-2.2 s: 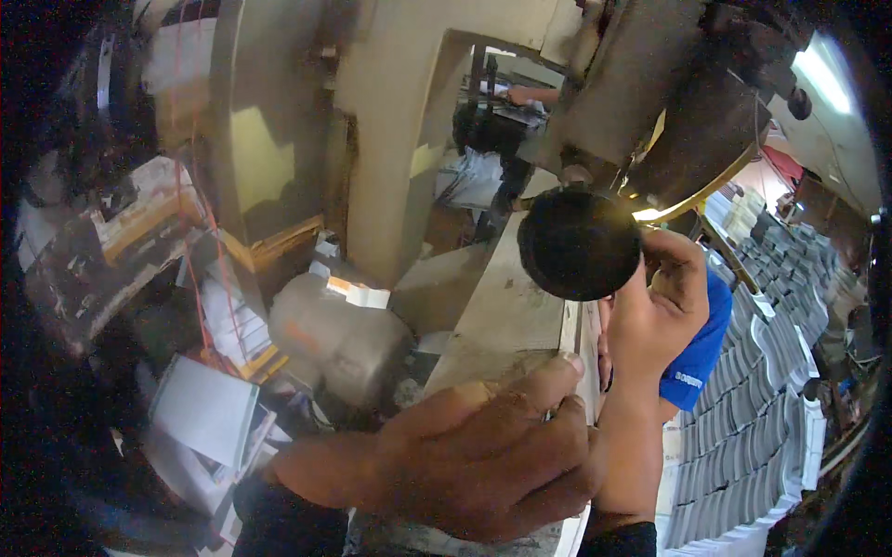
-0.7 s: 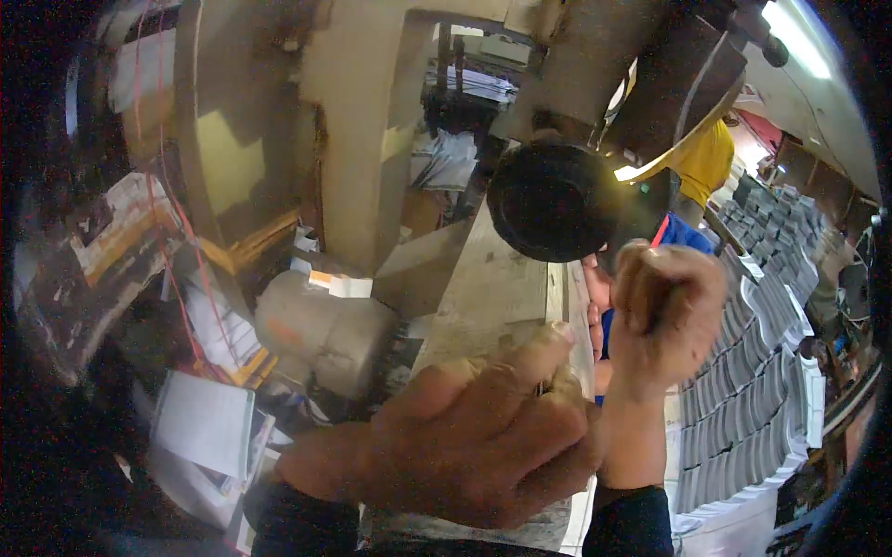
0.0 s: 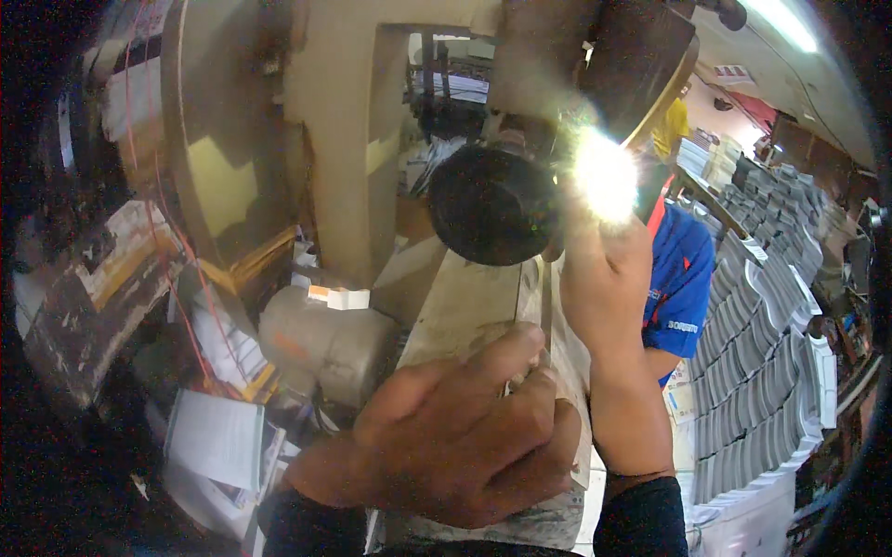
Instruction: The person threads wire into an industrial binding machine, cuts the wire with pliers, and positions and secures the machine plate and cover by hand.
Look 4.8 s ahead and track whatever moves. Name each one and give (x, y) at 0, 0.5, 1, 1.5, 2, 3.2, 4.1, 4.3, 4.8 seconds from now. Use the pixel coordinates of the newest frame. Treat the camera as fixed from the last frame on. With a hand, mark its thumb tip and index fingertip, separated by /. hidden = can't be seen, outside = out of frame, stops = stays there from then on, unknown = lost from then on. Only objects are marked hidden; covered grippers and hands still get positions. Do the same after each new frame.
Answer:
thin metal binding wire: hidden hidden (544, 177) (552, 182) (529, 191) (550, 179) (605, 208) (565, 211) (553, 215)
left hand: (570, 451)/(554, 422) (546, 434)/(560, 415) (538, 418)/(538, 395) (569, 406)/(576, 281) (557, 295)/(551, 210) (528, 225)/(558, 199) (598, 200)/(610, 187) (566, 222)/(592, 208) (543, 252)/(567, 241)
right hand: (575, 180)/(552, 207) (559, 219)/(560, 210) (541, 232)/(557, 196) (560, 205)/(565, 195) (546, 207)/(538, 200) (532, 175)/(527, 199) (623, 227)/(573, 219) (559, 227)/(528, 235) (543, 220)/(536, 224)

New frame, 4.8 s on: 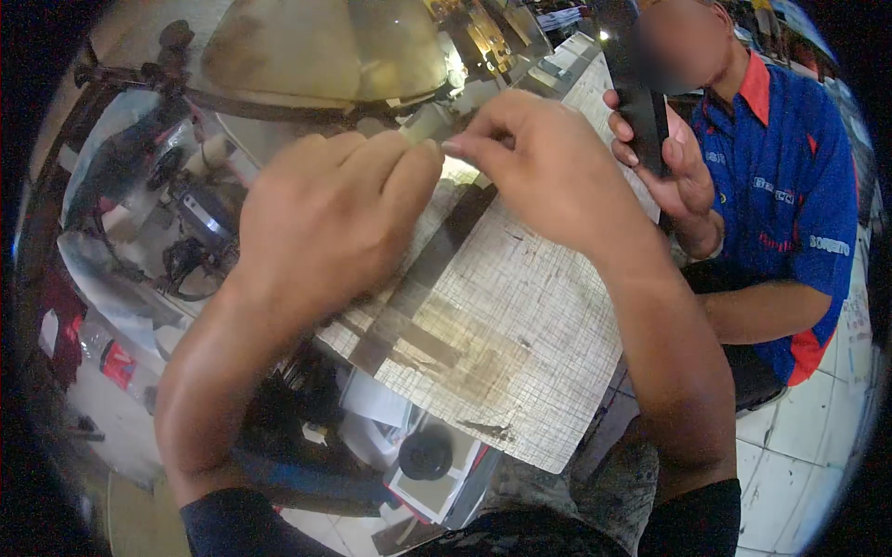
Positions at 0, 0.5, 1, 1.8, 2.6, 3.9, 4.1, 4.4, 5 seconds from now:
thin metal binding wire: (442, 145) (455, 99) (432, 102) (437, 140) hidden hidden hidden hidden (317, 124)
left hand: (401, 193)/(410, 174) (400, 147)/(419, 115) (402, 139)/(424, 107) (408, 181)/(403, 176) (407, 181)/(396, 155) (387, 194)/(395, 155) (370, 208)/(393, 163) (356, 304)/(295, 239) (320, 245)/(351, 219)
right hand: (460, 148)/(482, 151) (464, 107)/(464, 122) (462, 111)/(420, 128) (446, 133)/(438, 158) (448, 109)/(431, 137) (433, 124)/(430, 157) (432, 128)/(437, 161) (449, 209)/(472, 253) (431, 209)/(397, 186)

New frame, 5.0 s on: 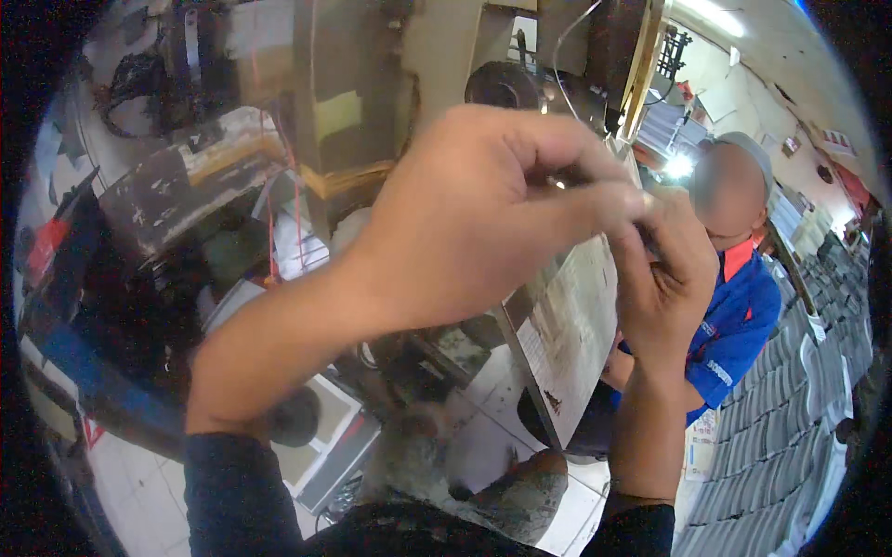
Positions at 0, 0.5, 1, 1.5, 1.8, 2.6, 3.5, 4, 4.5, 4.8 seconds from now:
orange-handled pliers: hidden hidden (565, 452) hidden hidden (638, 547) (720, 146) (647, 162) (668, 325) (709, 394)
thin metal binding wire: (560, 77) (572, 53) (584, 29) (595, 7) hidden hidden hidden hidden hidden hidden
left hand: (619, 205)/(610, 195) (502, 249)/(514, 197) (503, 227)/(523, 195) (508, 263)/(547, 254) (501, 280)/(533, 275) (635, 216)/(660, 240) (596, 224)/(608, 177) (563, 219)/(581, 179) (446, 438)/(425, 404) (580, 100)/(543, 86)
right hand: (608, 217)/(610, 189) (651, 296)/(663, 274) (513, 424)/(520, 404) (571, 341)/(574, 311) (513, 404)/(516, 386) outside (788, 192)/(730, 141) (650, 179)/(663, 174) (670, 365)/(676, 343) (712, 457)/(675, 389)

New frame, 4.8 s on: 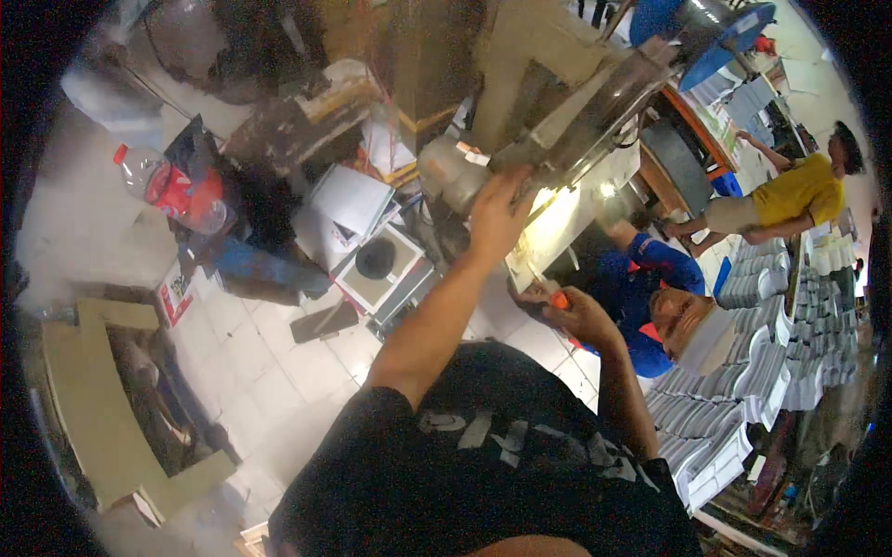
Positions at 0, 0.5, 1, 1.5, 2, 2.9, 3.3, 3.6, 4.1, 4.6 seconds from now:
orange-handled pliers: (555, 295) (567, 316) (563, 308) (567, 275) (559, 253) (524, 229) (524, 240) (520, 245) (525, 282) (541, 297)
left hand: (528, 194)/(520, 178) (540, 198)/(530, 197) (539, 206)/(531, 204) (531, 218)/(525, 221) (519, 226)/(515, 226) (512, 235)/(507, 229) (504, 215)/(508, 205) (508, 208)/(510, 202) (507, 206)/(504, 212) (513, 228)/(509, 221)
right hand: (545, 315)/(546, 288) (556, 330)/(564, 330) (551, 322)/(560, 321) (555, 284)/(566, 280) (552, 266)/(562, 250) (520, 242)/(527, 213) (528, 251)/(530, 224) (525, 257)/(524, 226) (510, 294)/(512, 276) (527, 317)/(534, 305)

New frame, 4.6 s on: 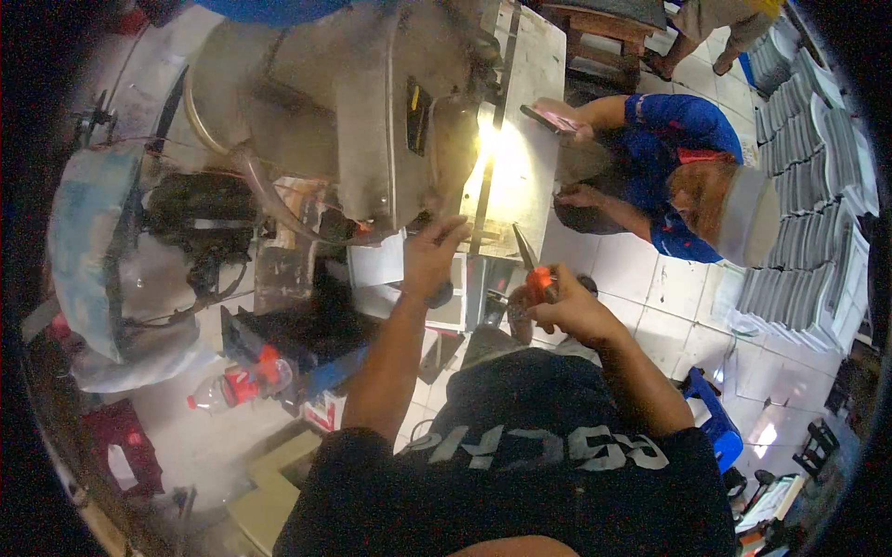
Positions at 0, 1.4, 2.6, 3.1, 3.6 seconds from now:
orange-handled pliers: (535, 274) (510, 240) (518, 239) (518, 229) (508, 229)
left hand: (465, 231)/(462, 221) (479, 220)/(482, 213) (486, 235)/(493, 229) (483, 232)/(482, 224) (478, 217)/(480, 210)
right hand: (526, 310)/(538, 281) (511, 264)/(522, 264) (520, 267)/(526, 249) (523, 256)/(527, 233) (508, 247)/(521, 249)

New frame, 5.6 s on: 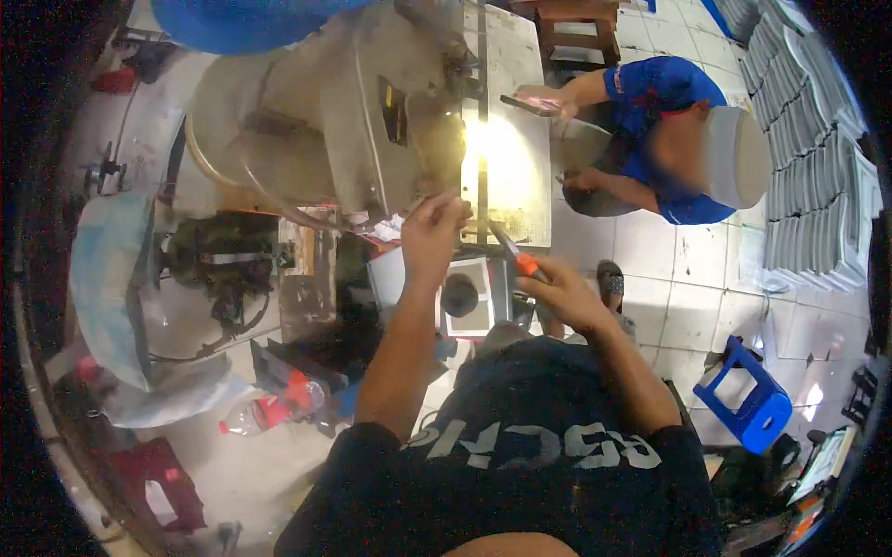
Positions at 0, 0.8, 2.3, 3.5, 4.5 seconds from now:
orange-handled pliers: (521, 259) (516, 263) (478, 236) (516, 222) (504, 211)
left hand: (457, 203)/(458, 194) (447, 202)/(446, 194) (474, 193)/(481, 180) (444, 204)/(455, 203) (475, 232)/(485, 221)
right hand: (520, 281)/(521, 268) (509, 288)/(513, 270) (479, 240)/(470, 256) (512, 231)/(506, 243) (522, 235)/(523, 219)

